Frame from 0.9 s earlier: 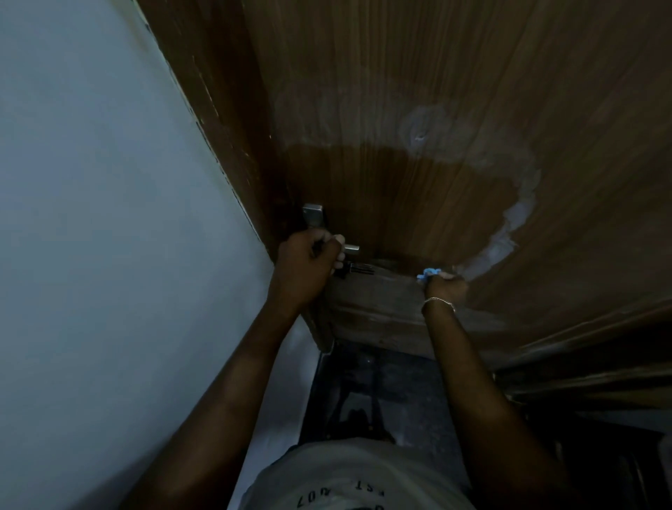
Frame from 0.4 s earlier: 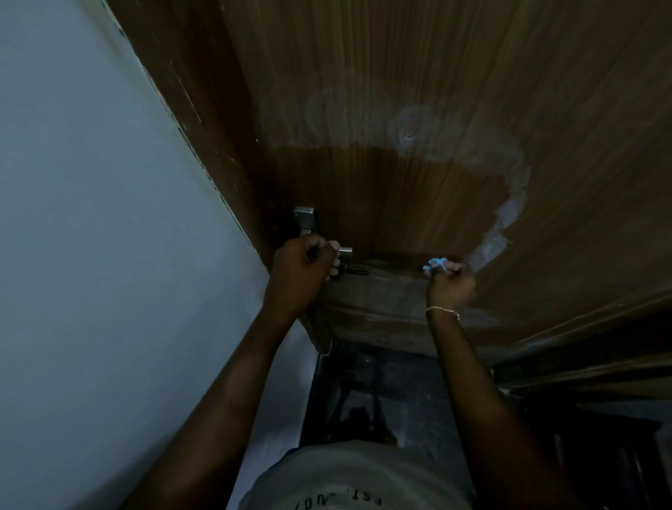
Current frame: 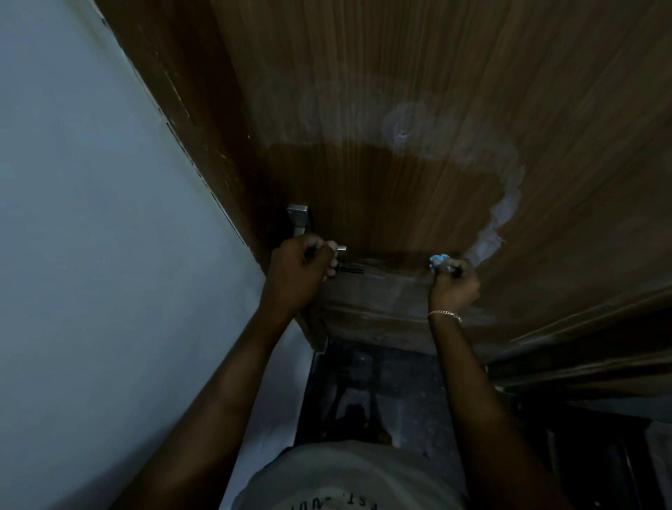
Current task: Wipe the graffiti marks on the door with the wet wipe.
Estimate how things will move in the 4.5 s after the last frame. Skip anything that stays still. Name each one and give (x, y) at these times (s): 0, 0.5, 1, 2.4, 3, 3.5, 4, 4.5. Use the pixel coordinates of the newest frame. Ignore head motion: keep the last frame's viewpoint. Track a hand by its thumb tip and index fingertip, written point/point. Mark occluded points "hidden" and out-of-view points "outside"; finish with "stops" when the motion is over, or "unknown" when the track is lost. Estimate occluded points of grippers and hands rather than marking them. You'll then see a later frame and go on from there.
crumpled blue wet wipe: (440, 263) (420, 266) (425, 277) (369, 266) (352, 257) (341, 263) hidden hidden
left hand: (330, 243)/(333, 255) (324, 248)/(330, 257) (312, 250)/(318, 261) (306, 247)/(313, 255) (289, 239)/(296, 249) (286, 235)/(294, 244) (276, 233)/(284, 243) (261, 238)/(272, 247)
right hand: (436, 263)/(441, 263) (423, 270)/(423, 268) (426, 278)/(427, 276) (375, 271)/(374, 267) (358, 265)/(358, 255) (351, 275)/(346, 264) (309, 274)/(312, 275) (317, 281)/(322, 280)

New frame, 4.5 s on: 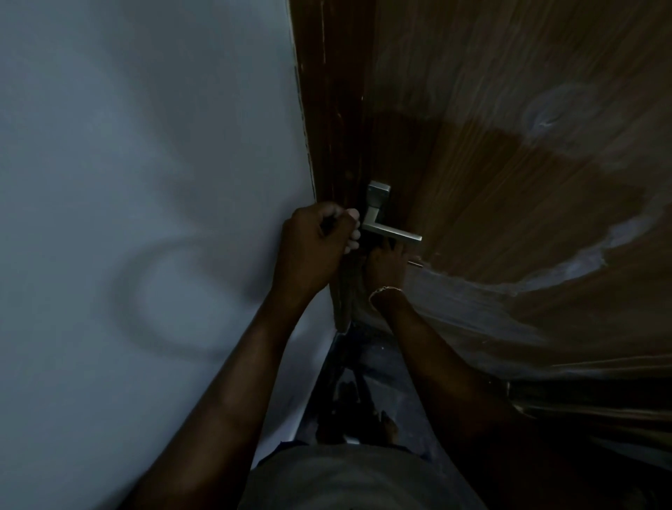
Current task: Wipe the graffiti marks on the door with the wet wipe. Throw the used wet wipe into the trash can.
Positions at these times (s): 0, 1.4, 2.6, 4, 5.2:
crumpled blue wet wipe: hidden (416, 260) (439, 270) (426, 306) outside
left hand: (350, 211)/(358, 223) (363, 219)/(370, 228) (409, 218)/(410, 231) (420, 305)/(418, 294) outside
right hand: (372, 265)/(376, 265) (424, 272)/(422, 269) (450, 282)/(448, 269) (439, 292)/(429, 298) outside

